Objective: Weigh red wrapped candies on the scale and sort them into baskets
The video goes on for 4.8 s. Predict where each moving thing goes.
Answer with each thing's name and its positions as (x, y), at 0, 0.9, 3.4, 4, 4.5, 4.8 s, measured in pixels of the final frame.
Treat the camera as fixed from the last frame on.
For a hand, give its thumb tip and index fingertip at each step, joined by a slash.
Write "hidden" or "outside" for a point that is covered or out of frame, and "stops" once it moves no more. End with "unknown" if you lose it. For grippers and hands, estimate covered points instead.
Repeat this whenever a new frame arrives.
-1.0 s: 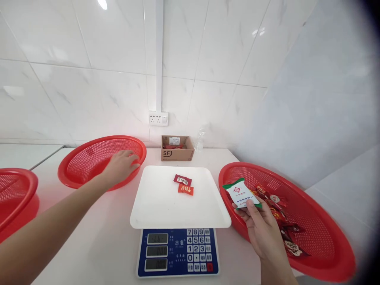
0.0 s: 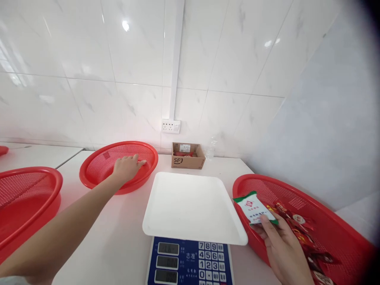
white and green packet: (254, 209) (182, 196) (175, 195) stops
left hand: (145, 159)/(139, 160) (174, 182)/(177, 182) (141, 196)/(144, 191) stops
right hand: (259, 214)/(259, 207) (188, 201)/(186, 188) (234, 181)/(231, 179) (196, 199)/(191, 190) (259, 225)/(257, 225) unknown

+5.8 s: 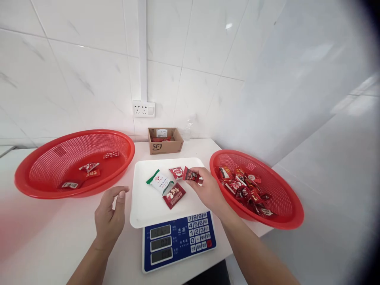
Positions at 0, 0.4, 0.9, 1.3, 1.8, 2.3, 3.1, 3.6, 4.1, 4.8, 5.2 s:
white and green packet: (160, 182) (160, 182) (160, 182) (160, 182) (160, 182) (160, 182) (157, 181) (166, 179) (167, 178) (167, 178) (162, 171)
dark red rectangular packet: (174, 196) (174, 196) (169, 200) (175, 203) (177, 200) (177, 200) (167, 199) (173, 199) (174, 196) (177, 192) (175, 192)
small red and black candy: (192, 175) (191, 188) (186, 185) (181, 182) (185, 186) (188, 188) (186, 188) (184, 188) (188, 189) stops
left hand: (122, 193)/(127, 189) (124, 194)/(128, 189) (124, 194)/(129, 190) (124, 194)/(129, 190) (123, 194)/(128, 190) (123, 194)/(129, 190) (122, 194)/(127, 190) (123, 194)/(128, 190) (122, 194)/(127, 191) (175, 203)/(187, 197) (201, 193)/(192, 173)
right hand: (189, 180)/(188, 172) (191, 187)/(190, 176) (170, 202)/(166, 187) (168, 206)/(167, 205) (187, 191)/(184, 178) (187, 193)/(189, 184) (162, 200)/(159, 184) (177, 191)/(175, 173) (190, 190)/(189, 175) (238, 199)/(234, 187) (237, 202)/(233, 189)

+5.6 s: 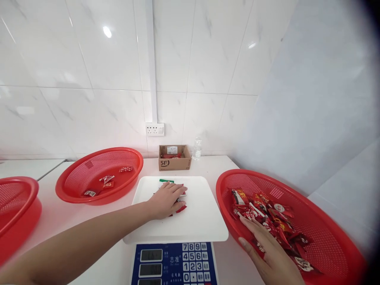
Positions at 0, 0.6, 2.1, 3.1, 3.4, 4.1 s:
white and green packet: (167, 183) (166, 184) (175, 190) (176, 190) (175, 193) (179, 192)
red KitKat packet: (178, 187) (180, 191) (182, 202) (188, 213) (183, 221) (180, 210)
dark red rectangular packet: (170, 212) (168, 211) (160, 203) (158, 202) (162, 202) (158, 201)
small red and black candy: (180, 207) (177, 207) (169, 209) (163, 209) (168, 207) (164, 205)
left hand: (185, 204)/(188, 191) (182, 210)/(183, 190) (162, 201)/(167, 191) (160, 215)/(168, 207) (165, 215)/(171, 190) (127, 201)/(131, 183)
right hand: (242, 238)/(239, 220) (240, 236)/(239, 220) (178, 222)/(176, 203) (179, 196)/(178, 191) (178, 209)/(177, 196) (225, 216)/(225, 206)

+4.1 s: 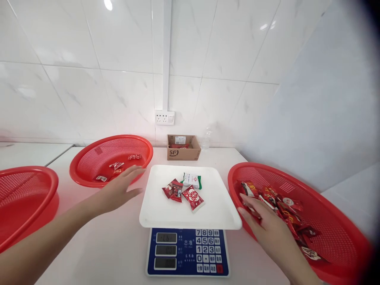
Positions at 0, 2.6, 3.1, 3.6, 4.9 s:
red plastic basket: (112, 161) (86, 157) (109, 164) (114, 165) (114, 165)
left hand: (142, 188)/(144, 170) (86, 170)/(91, 165) (120, 184)/(125, 180) (139, 183)/(143, 174) (156, 171)/(157, 167)
right hand: (242, 207)/(240, 197) (259, 220)/(256, 212) unknown

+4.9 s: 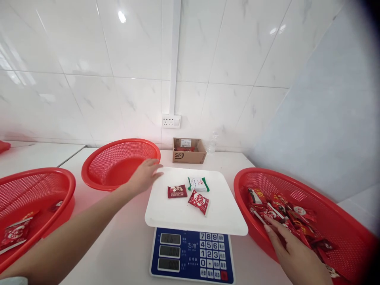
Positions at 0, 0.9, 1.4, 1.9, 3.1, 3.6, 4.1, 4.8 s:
white and green packet: (198, 184) (198, 184) (198, 184) (194, 185) (133, 175) stops
red KitKat packet: (199, 201) (190, 201) (163, 180) hidden hidden (119, 177) stops
dark red rectangular packet: (177, 191) (176, 195) hidden hidden (113, 168) stops
left hand: (162, 171)/(163, 168) (188, 196)/(183, 204) (168, 173)/(166, 176) unknown
right hand: (267, 225)/(263, 215) (190, 202)/(189, 204) (182, 191)/(179, 180) (197, 191)/(194, 179) (246, 194)/(241, 185) (250, 213)/(251, 206) unknown

